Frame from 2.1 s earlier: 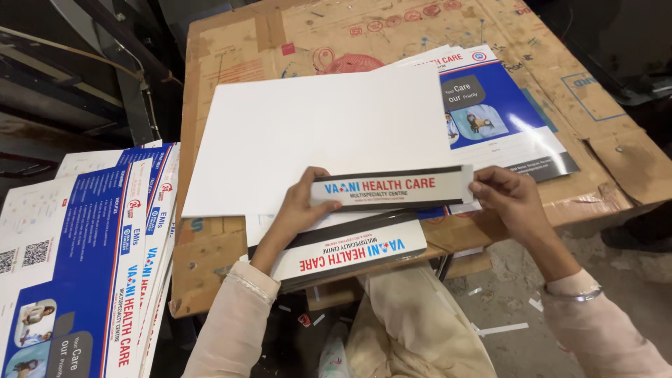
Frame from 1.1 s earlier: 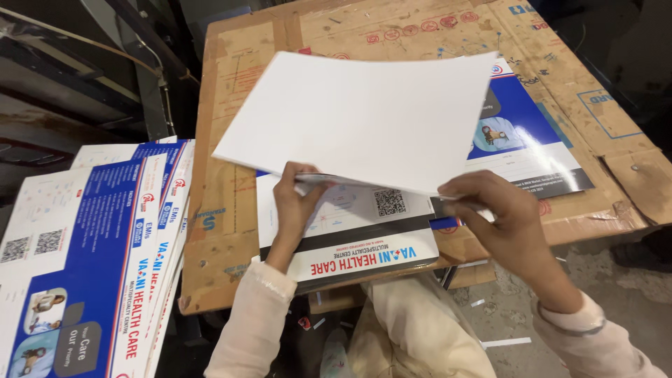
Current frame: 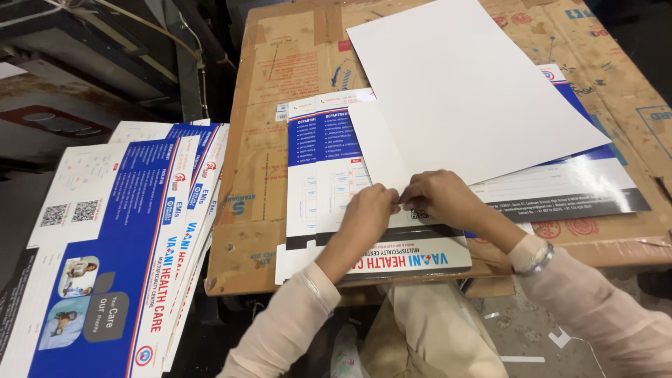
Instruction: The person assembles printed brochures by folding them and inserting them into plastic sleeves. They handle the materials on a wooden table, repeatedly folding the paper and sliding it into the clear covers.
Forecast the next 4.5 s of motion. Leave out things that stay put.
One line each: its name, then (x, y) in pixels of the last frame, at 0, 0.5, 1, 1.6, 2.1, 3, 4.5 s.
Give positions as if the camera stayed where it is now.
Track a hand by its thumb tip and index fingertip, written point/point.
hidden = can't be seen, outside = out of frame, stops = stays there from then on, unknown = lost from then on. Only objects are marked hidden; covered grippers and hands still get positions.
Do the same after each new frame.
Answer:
printed health care folder: (462, 97) (475, 82) (471, 90) (452, 98) (448, 96) stops
left hand: (397, 206)/(393, 202) (392, 210)/(383, 173) (387, 207)/(394, 181) (395, 204)/(399, 197) (400, 208)/(400, 202) (397, 209)/(397, 205) (398, 214)/(398, 210)
right hand: (408, 204)/(405, 200) (418, 200)/(416, 182) (415, 194)/(414, 188) (414, 203)/(407, 190) (413, 203)/(407, 196) (413, 209)/(409, 201) (414, 208)/(413, 199)

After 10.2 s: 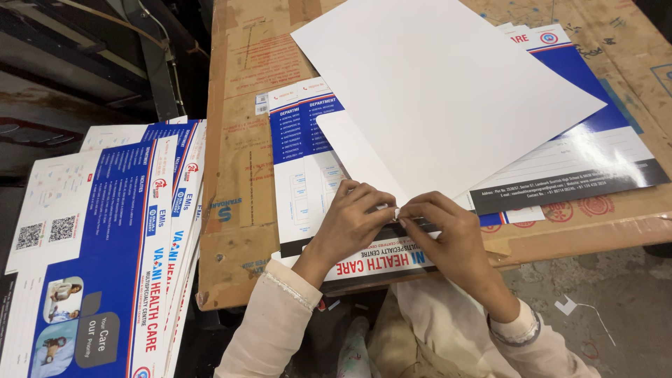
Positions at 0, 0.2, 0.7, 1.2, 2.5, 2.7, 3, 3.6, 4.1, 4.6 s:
printed health care folder: (435, 88) (434, 88) (433, 88) (434, 88) (420, 94) (422, 96) (422, 96) (420, 96) (428, 104) (419, 105)
white tape backing strip: hidden hidden hidden hidden hidden hidden hidden (547, 227) (562, 228) (562, 228)
right hand: (406, 221)/(405, 212) (403, 220)/(405, 210) (403, 220)/(404, 212) (407, 213)/(404, 210) (402, 214)/(405, 211) (404, 212)/(405, 210) (400, 217)/(403, 210) (556, 236)/(573, 227) (410, 264)/(402, 222) (377, 300)/(369, 269)

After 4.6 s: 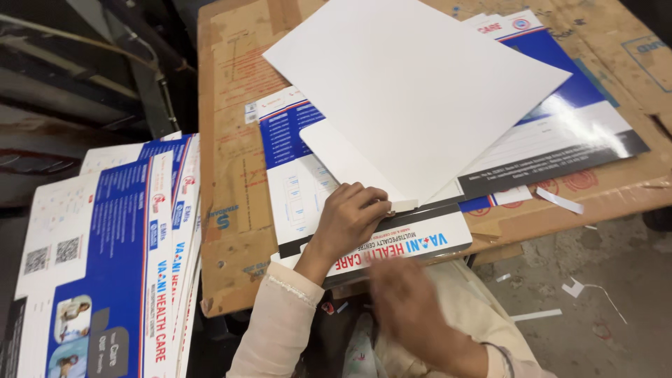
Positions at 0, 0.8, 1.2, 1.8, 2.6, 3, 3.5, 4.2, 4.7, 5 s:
printed health care folder: (404, 92) (378, 110) (328, 137) (331, 136) (334, 127) (333, 125) (326, 138) (341, 163) (360, 171) (360, 194)
left hand: (383, 212)/(385, 208) (399, 217)/(393, 216) (404, 208)/(384, 173) (383, 184)/(384, 154) (418, 195)/(440, 170) (418, 197)/(438, 166) (358, 168)/(346, 141) (312, 229)/(283, 192) (231, 258)/(147, 250) (249, 278)/(195, 241)
right hand: (379, 287)/(368, 257) (429, 221)/(435, 209) (455, 216)/(464, 204) (466, 200)/(472, 201) (391, 269)/(425, 204) (407, 250)/(449, 176) (421, 242)/(450, 171) (471, 259)/(453, 233) (501, 233)/(486, 203) (463, 290)/(441, 247)

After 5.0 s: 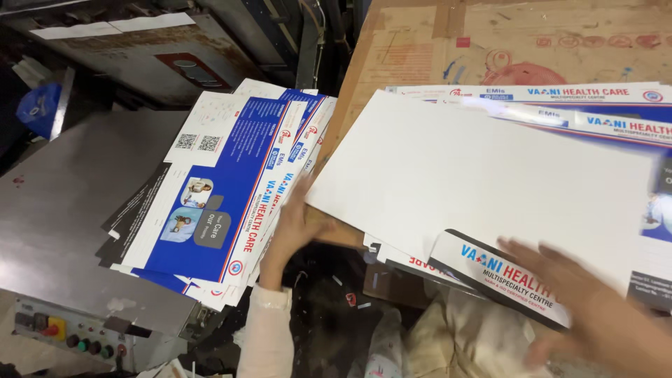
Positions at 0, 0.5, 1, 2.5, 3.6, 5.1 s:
printed health care folder: (483, 189) (482, 192) (238, 143) (207, 167) stops
printed health care folder: (604, 134) (604, 134) (604, 134) (573, 177) (493, 135) (481, 126)
left hand: (334, 224)/(304, 174) (303, 218)/(245, 161) (122, 261)/(111, 248) (437, 249)/(412, 204) (443, 202)/(463, 194) (470, 191)/(488, 157)
right hand: (536, 321)/(532, 272) (601, 273)/(621, 219) (466, 139)/(481, 70) (545, 262)/(528, 231) (601, 271)/(589, 238) (589, 222)/(614, 189)

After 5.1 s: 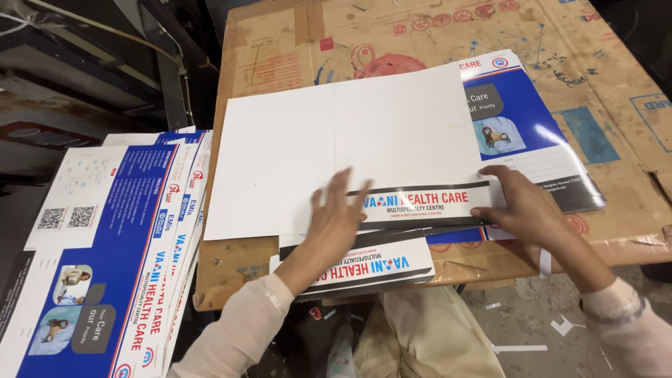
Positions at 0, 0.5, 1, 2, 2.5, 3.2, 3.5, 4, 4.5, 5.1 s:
printed health care folder: (346, 155) (351, 147) (347, 145) (443, 101) (440, 106) (448, 107) (444, 102) (424, 104) stops
left hand: (366, 213)/(371, 176) (395, 199)/(393, 164) (380, 197)/(379, 172) (382, 205)/(384, 176) (381, 220)/(378, 213) (368, 237)/(375, 188) (365, 213)/(368, 198) (373, 212)/(374, 206) (372, 214)/(375, 207) (373, 216)/(374, 211)
right hand: (474, 211)/(484, 174) (350, 208)/(350, 161) (407, 197)/(421, 146) (416, 214)/(400, 205) (394, 217)/(396, 212) (396, 220)/(392, 207) (392, 201)/(394, 197) (386, 208)/(382, 200) stops

